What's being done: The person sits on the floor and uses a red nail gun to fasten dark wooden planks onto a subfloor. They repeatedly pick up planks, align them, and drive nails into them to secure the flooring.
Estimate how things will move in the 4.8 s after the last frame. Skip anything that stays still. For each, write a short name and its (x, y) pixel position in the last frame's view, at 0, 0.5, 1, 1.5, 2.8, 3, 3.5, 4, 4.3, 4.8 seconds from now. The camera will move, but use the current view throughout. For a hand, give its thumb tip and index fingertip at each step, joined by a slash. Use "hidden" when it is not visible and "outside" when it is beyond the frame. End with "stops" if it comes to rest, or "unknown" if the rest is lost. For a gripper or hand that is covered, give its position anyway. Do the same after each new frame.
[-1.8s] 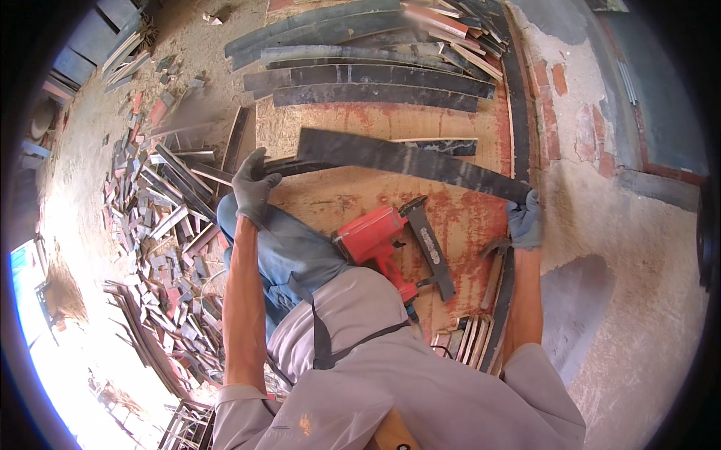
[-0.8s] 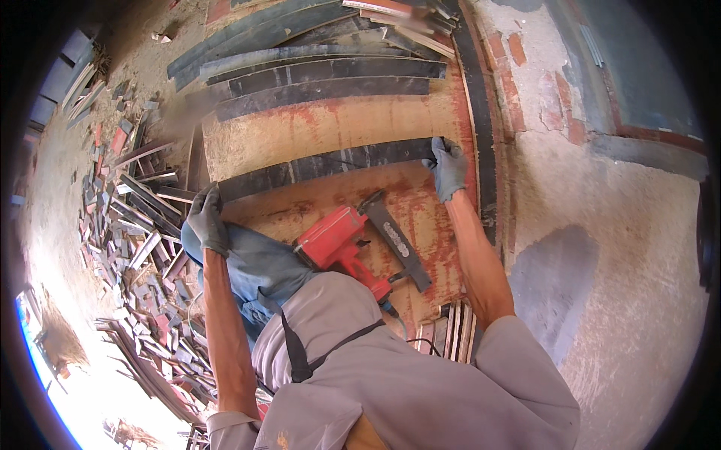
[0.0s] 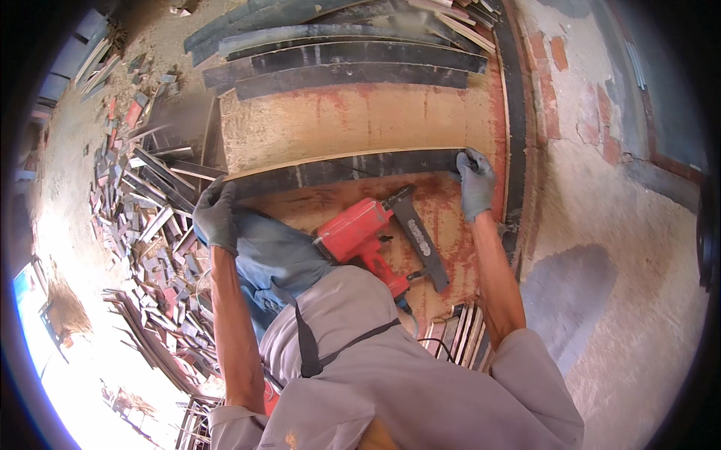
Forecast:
red nail gun: (364, 234) (364, 234) (364, 234) (364, 234) (393, 242) (487, 234) (514, 192) (517, 192) (496, 189) (471, 188)
black plank with pale streaks: (347, 169) (349, 170) (348, 169) (350, 168) (364, 165) stops
left hand: (229, 184)/(223, 177) (228, 185)/(222, 180) (226, 182)/(223, 180) (348, 181)/(341, 148) (355, 156)/(351, 154) stops
right hand: (463, 155)/(465, 149) (462, 156)/(463, 153) (460, 156)/(462, 155) (461, 156)/(462, 156) (395, 278)/(410, 239) (463, 266)/(465, 259) (499, 217)/(503, 229) (500, 219)/(498, 218) (483, 218)/(488, 228) (460, 221)/(467, 231)

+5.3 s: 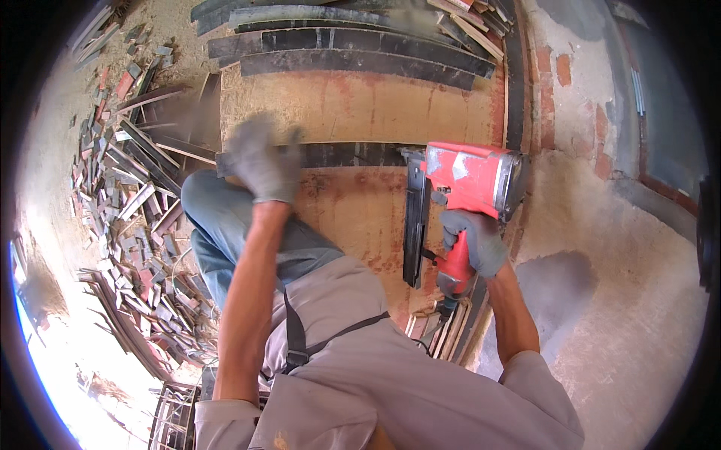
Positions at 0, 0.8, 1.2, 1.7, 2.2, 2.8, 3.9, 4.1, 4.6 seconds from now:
red nail gun: (462, 191) (456, 212) (443, 213) (419, 220) (405, 224) (382, 235) (353, 236) stops
black plank with pale streaks: (338, 155) (382, 166) (386, 164) (396, 159) (406, 156) (368, 155) (142, 167) stops
dark gray plank: hidden (381, 152) (382, 153) (391, 151) (392, 153) (351, 143) hidden hidden hidden
gray-faced plank: (358, 62) (358, 62) (358, 62) (358, 62) (358, 62) (358, 62) (342, 94) (347, 102) (328, 129)
black plank with white marks: (377, 42) (377, 42) (377, 42) (377, 42) (377, 42) (377, 42) (344, 77) (350, 88) (345, 136)
left hand: (290, 132)/(263, 127) (305, 191)/(295, 170) (300, 173)/(295, 168) (310, 183)/(312, 177) (308, 175)/(313, 171) (242, 166)/(250, 161) (192, 194)/(179, 184) (214, 173)/(193, 160) (241, 132)/(225, 124)
right hand: (446, 218)/(452, 228) (437, 239)/(441, 253) (424, 239)/(429, 252) (406, 247)/(411, 262) (392, 251)/(396, 260) (379, 260)/(395, 232) (384, 94)/(387, 88) (386, 104)/(386, 99) (392, 141)/(390, 130)

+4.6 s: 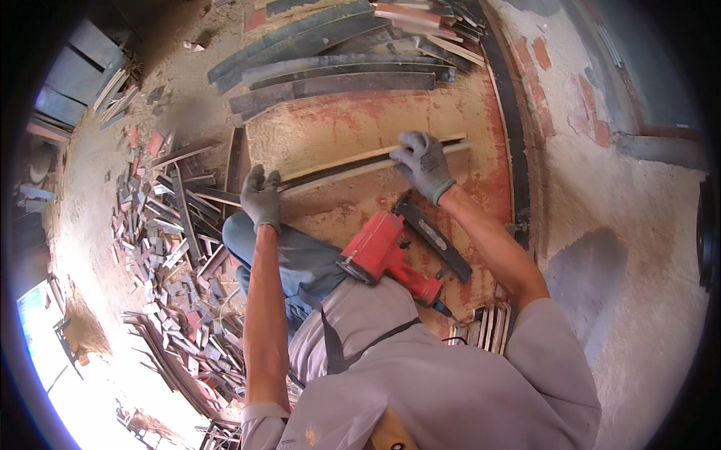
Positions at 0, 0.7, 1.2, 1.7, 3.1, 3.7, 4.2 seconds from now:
gray-faced plank: (351, 161) (369, 156) hidden hidden (368, 177) (366, 176) (374, 173)
black plank with white marks: (366, 164) (392, 173) (367, 164) (368, 171) (371, 188) stops
left hand: (277, 171)/(261, 165) (260, 177)/(259, 179) (254, 184)/(254, 185) (266, 194)/(258, 193) (257, 211)/(249, 206) (259, 210)/(250, 200) (358, 180)/(354, 179)
right hand: (408, 163)/(403, 153) (495, 154)/(490, 149) (469, 138)/(468, 134) (470, 144)/(467, 141) (464, 164)/(466, 164) stops

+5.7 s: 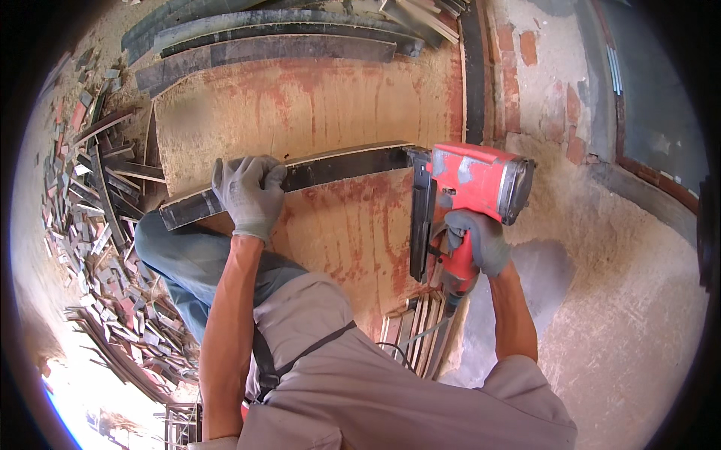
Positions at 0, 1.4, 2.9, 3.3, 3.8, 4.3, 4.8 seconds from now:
red nail gun: (470, 191) (401, 203) (402, 230) (381, 239) (363, 243) (356, 238) (349, 261)
gray-faced plank: (310, 157) hidden (332, 153) (342, 159) (347, 154) (345, 155) (313, 152)
black plank with white marks: (299, 175) (286, 177) (335, 173) (342, 176) (349, 170) (351, 170) (317, 177)
left hand: (276, 166)/(274, 168) (266, 166)/(256, 160) (251, 209)/(243, 196) (267, 208)/(265, 201) (262, 195)/(265, 194) (269, 191)/(268, 192) (210, 196)/(216, 187)
right hand: (455, 215)/(454, 225) (394, 233)/(404, 245) (391, 250)/(395, 267) (373, 261)/(377, 274) (358, 266)/(361, 275) (345, 268)/(348, 250) (345, 277)/(349, 250)

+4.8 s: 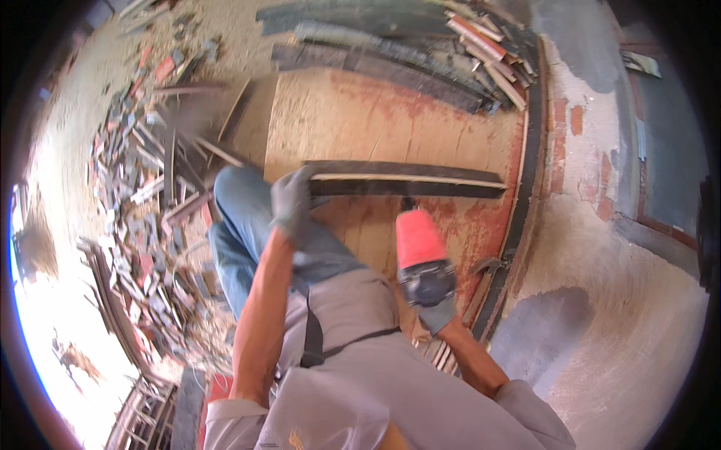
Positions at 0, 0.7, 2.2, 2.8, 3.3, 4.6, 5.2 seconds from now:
red nail gun: (421, 256) (378, 247) stops
gray-faced plank: (402, 169) (171, 129) (183, 121) stops
black plank with white marks: (403, 188) (174, 154) hidden hidden hidden hidden hidden
brownish gray plank: (381, 67) (387, 72) (408, 214) (386, 188) (386, 186) (388, 190) (391, 191)
mottled dark plank: (399, 61) (399, 61) (382, 164) (389, 173) hidden (391, 178) (397, 179)
left hand: (307, 173)/(312, 170) (179, 210)/(179, 204) (279, 149)/(269, 126) (264, 152)/(266, 139) (271, 150)/(265, 144) (373, 201)/(382, 172) (374, 203)/(385, 173)
right hand: (405, 278)/(415, 254) (424, 94)/(440, 63) (514, 225)/(507, 216) (489, 213)/(483, 207) (476, 208)/(477, 204) (471, 212)/(473, 209) (468, 215)/(473, 211)

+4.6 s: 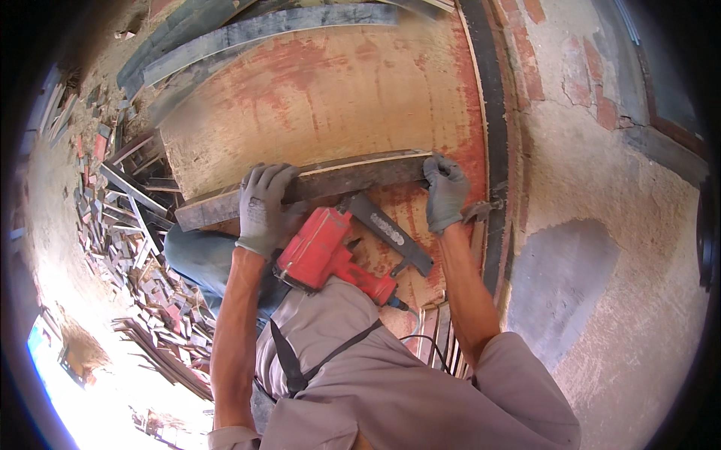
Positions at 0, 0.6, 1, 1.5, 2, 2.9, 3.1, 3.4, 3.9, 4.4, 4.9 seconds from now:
red nail gun: (323, 251) (323, 251) (323, 251) (323, 251) (484, 231) (472, 209) (466, 207) (444, 212) (425, 218) (438, 231) (427, 236)
brownish gray plank: (310, 186) (314, 186) (314, 184) (317, 181) (317, 182) (319, 181) (318, 182) (317, 183) (303, 186) (323, 189) (352, 188)
mottled dark plank: (313, 166) (317, 168) (317, 166) (322, 162) (325, 163) (325, 163) (322, 163) (322, 162) (320, 165) (317, 169) (348, 168)
left hand: (302, 203)/(295, 170) (303, 206)/(296, 170) (306, 180)/(303, 169) (306, 175)/(304, 169) (305, 175)/(304, 169) (307, 174)/(305, 168) (308, 175)/(306, 169) (307, 173)/(306, 167) (274, 167)/(256, 159) (215, 195)/(223, 202) (243, 201)/(251, 206)
right hand: (430, 160)/(433, 155) (429, 165)/(434, 157) (430, 162)/(432, 155) (339, 273)/(367, 228) (455, 259)/(459, 260) (452, 238)/(457, 252) (448, 238)/(452, 250) (428, 246)/(436, 263) (411, 246)/(419, 261) (422, 255)/(430, 274) (412, 260)/(421, 279)

